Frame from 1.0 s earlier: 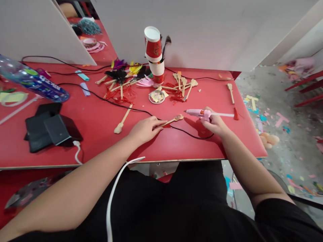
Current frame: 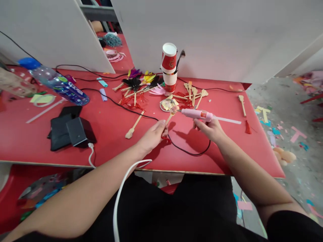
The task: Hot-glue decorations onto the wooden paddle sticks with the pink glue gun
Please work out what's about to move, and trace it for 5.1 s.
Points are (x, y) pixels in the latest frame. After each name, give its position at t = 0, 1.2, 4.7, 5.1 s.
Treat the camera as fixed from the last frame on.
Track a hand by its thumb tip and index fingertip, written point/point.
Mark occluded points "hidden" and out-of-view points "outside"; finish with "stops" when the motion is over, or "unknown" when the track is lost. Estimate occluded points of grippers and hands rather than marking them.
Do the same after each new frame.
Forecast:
pink glue gun: (197, 115) (193, 117) (187, 118) (186, 117)
decorated wooden paddle stick with red tassel: (170, 118) (171, 120) (171, 128) (171, 128)
black smartphone: (61, 128) (61, 128) (40, 161) (45, 159)
left hand: (166, 121)/(167, 131) (169, 128)/(168, 135) outside/(48, 133) outside/(53, 131)
right hand: (192, 120)/(193, 123) (189, 122)/(185, 121) (184, 121)/(178, 117) (184, 122)/(178, 118)

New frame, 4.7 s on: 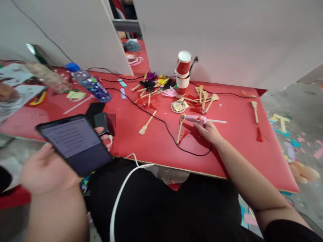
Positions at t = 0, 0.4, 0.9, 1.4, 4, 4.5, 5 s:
black smartphone: (76, 145) (78, 144) (76, 146) (86, 148) (89, 115) stops
left hand: (45, 138)/(84, 123) (54, 135)/(88, 122) (65, 139)/(87, 124) (94, 146)/(94, 139) (100, 127)/(80, 124) (156, 132)/(155, 131) (177, 133)/(175, 131)
right hand: (194, 123)/(188, 118) (193, 123)/(188, 119) (194, 123)/(189, 119) (194, 123)/(192, 124) stops

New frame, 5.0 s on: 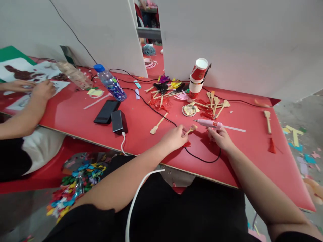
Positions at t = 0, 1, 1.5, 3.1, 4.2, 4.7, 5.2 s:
pink glue gun: (210, 125) (212, 129) (208, 130) (207, 135) (219, 134) (221, 134) (219, 133)
decorated wooden paddle stick with red tassel: (188, 132) (188, 129) (188, 129) (189, 132) (194, 132) (196, 130) (195, 128)
white charging cable: (126, 154) (126, 154) (126, 154) (126, 154) hidden hidden (105, 157)
left hand: (187, 136)/(185, 133) (189, 129)/(189, 138) (191, 131)/(186, 141) (190, 136)/(186, 144) unknown

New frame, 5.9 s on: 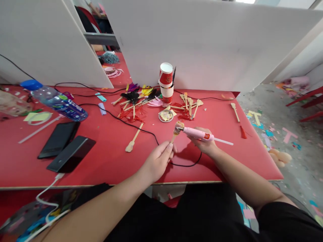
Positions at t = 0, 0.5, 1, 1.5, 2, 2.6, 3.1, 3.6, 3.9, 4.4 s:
pink glue gun: (198, 134) (197, 136) (196, 132) (194, 136) (194, 134) (192, 136) (193, 138) stops
right hand: (185, 136)/(191, 140) (187, 134)/(190, 137) (185, 136)/(187, 137) (183, 137)/(188, 140) (183, 138)/(185, 138) (182, 140)/(187, 142) (183, 139)/(186, 140) (184, 145)/(185, 145) (187, 148)/(185, 147) (183, 145)/(185, 147)

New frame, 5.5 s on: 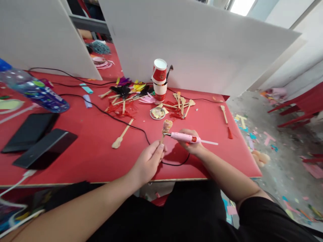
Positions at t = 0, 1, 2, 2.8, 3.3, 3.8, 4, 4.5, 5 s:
pink glue gun: (185, 138) (186, 140) (182, 140) (174, 128) (174, 126) (178, 131) (179, 130) (177, 132) (180, 133)
decorated wooden paddle stick with red tassel: (164, 134) (163, 135) (151, 139) (149, 135) (150, 136) (153, 139) stops
left hand: (165, 142)/(163, 153) (163, 140)/(162, 151) (157, 143)/(153, 154) (155, 142)/(153, 148) (154, 143)/(153, 150) (159, 146)/(155, 153) stops
right hand: (175, 143)/(178, 142) (175, 140)/(181, 145) (168, 142)/(176, 145) (177, 132)/(172, 137) (184, 123)/(173, 130) (185, 122)/(179, 129) (185, 123)/(182, 127) (184, 121)/(185, 130) (190, 122)/(187, 131)

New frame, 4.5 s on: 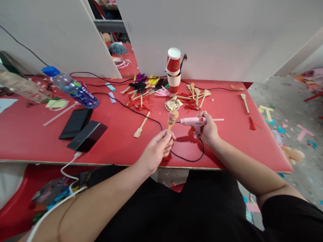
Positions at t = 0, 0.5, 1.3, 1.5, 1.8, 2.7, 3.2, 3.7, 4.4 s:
pink glue gun: (193, 122) (196, 123) (195, 130) (194, 130) (193, 130) (201, 126) (203, 124) stops
decorated wooden paddle stick with red tassel: (170, 126) (171, 128) (172, 130) (170, 129) (168, 128) (172, 128) (175, 128) (177, 131) (177, 132)
left hand: (176, 131)/(172, 141) (177, 134)/(174, 141) (177, 136)/(176, 145) (176, 135)/(175, 144) (176, 134)/(174, 144) (176, 135)/(174, 145) (175, 137)/(176, 147) (176, 139)/(178, 149) (175, 142)/(176, 151)
right hand: (200, 110)/(201, 120) (207, 110)/(203, 120) (218, 124)/(203, 128) (216, 128)/(200, 128) (216, 129)/(197, 130) (224, 116)/(207, 126) (225, 116)/(208, 125) (225, 117)/(209, 125) (222, 118)/(206, 126)

